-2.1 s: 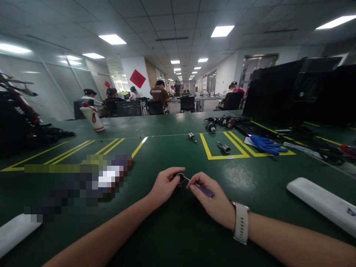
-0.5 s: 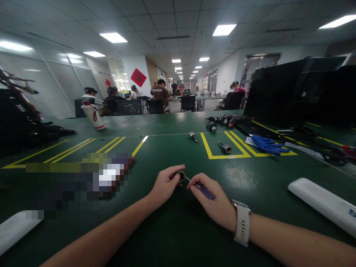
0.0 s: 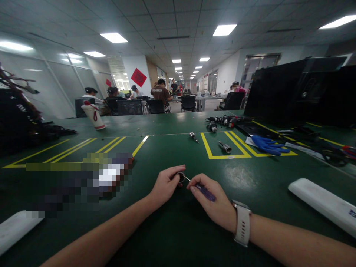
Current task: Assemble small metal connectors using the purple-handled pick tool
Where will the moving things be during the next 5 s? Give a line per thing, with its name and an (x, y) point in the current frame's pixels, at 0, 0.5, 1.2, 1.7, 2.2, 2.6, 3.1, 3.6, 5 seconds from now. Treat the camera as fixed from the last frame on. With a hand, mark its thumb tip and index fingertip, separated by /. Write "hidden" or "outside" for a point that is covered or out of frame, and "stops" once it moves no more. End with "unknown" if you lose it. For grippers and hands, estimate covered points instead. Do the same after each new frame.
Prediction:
left hand: (180, 175)/(187, 168) (180, 177)/(187, 167) (181, 179)/(186, 165) (182, 178)/(186, 168) (182, 177)/(186, 168) (182, 178)/(186, 167) (181, 178)/(186, 168) (181, 182)/(188, 168) (181, 183)/(187, 169)

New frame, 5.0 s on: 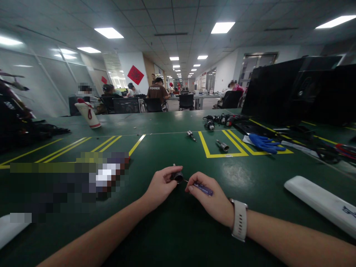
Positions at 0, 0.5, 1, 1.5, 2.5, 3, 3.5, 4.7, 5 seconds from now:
purple-handled pick tool: (199, 187) (201, 188) (198, 194) (199, 193) (198, 193) (204, 188) (196, 154) (188, 156) (193, 155)
cylindrical metal connector: (178, 177) (175, 177) (176, 176) (178, 176) (177, 179) (173, 170) (173, 157) stops
left hand: (177, 183)/(184, 168) (179, 179)/(180, 167) (178, 181)/(181, 169) (179, 180)/(179, 170) (178, 178)/(182, 174) (178, 176)/(176, 161) (181, 160)/(177, 157) (183, 159)/(179, 161) (181, 159)/(178, 162)
right hand: (190, 187)/(188, 189) (191, 188)/(188, 191) (190, 193)/(187, 195) (189, 192)/(186, 193) (189, 193)/(186, 194) (194, 186)/(191, 188) (188, 152)/(188, 157) (190, 147)/(187, 157) (187, 149)/(186, 160)

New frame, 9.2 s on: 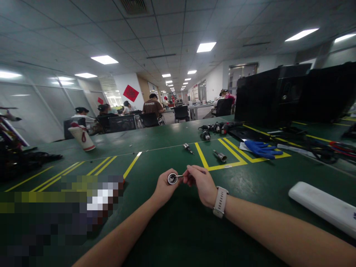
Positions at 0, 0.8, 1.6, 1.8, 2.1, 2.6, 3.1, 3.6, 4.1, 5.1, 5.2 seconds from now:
right hand: (187, 165)/(184, 176) (188, 164)/(185, 175) (186, 164)/(184, 177) (184, 165)/(184, 178) (183, 167)/(184, 180) (183, 167)/(185, 180) (186, 162)/(186, 175) (186, 164)/(186, 177) (183, 168)/(185, 180) (190, 159)/(190, 172) (191, 159)/(191, 172)

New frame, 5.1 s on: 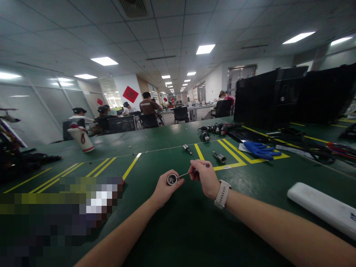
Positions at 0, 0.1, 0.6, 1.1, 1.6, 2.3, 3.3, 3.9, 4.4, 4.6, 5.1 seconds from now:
purple-handled pick tool: (193, 171) (193, 171) (194, 169) (204, 156) (221, 153) (217, 171) (209, 218) (221, 211) (211, 209) (212, 204) (216, 209)
cylindrical metal connector: (171, 179) (171, 179) (175, 180) (190, 170) (217, 160) (209, 162) stops
cylindrical metal connector: (220, 157) (220, 157) (220, 157) (220, 157) (212, 163) (201, 170) (180, 214) (191, 222) (191, 221) (191, 220) (189, 219)
left hand: (185, 181)/(180, 181) (184, 180)/(179, 181) (186, 183)/(181, 178) (196, 176)/(195, 169) (216, 166)/(220, 160) (202, 195)/(201, 183) (194, 248)/(202, 236) (189, 239)/(199, 226) (193, 236)/(198, 214) (191, 237)/(197, 214) (189, 235)/(194, 213)
right hand: (190, 160)/(190, 173) (191, 160)/(191, 173) (189, 161)/(188, 171) (199, 155)/(198, 155) (218, 155)/(219, 152) (206, 176)/(209, 174) (201, 223)/(191, 219) (202, 202)/(212, 231) (196, 205)/(208, 232) (199, 195)/(206, 220) (198, 203)/(207, 228)

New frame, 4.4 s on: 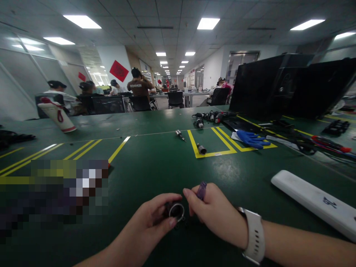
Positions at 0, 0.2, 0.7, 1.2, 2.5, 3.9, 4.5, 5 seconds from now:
purple-handled pick tool: (199, 195) (200, 190) (204, 196) (213, 216) (208, 246) (212, 206) (202, 201) (210, 192)
left hand: (178, 220)/(185, 199) (176, 221)/(184, 199) (175, 219)/(181, 198) (177, 216)/(182, 198) (176, 220)/(183, 205) (176, 210)/(181, 197) stops
right hand: (184, 191)/(194, 216) (187, 181)/(193, 205) (186, 189)/(193, 213) (193, 205)/(197, 230) (185, 228)/(193, 254) (191, 198)/(199, 226) (185, 192)/(192, 215) (199, 179)/(200, 203)

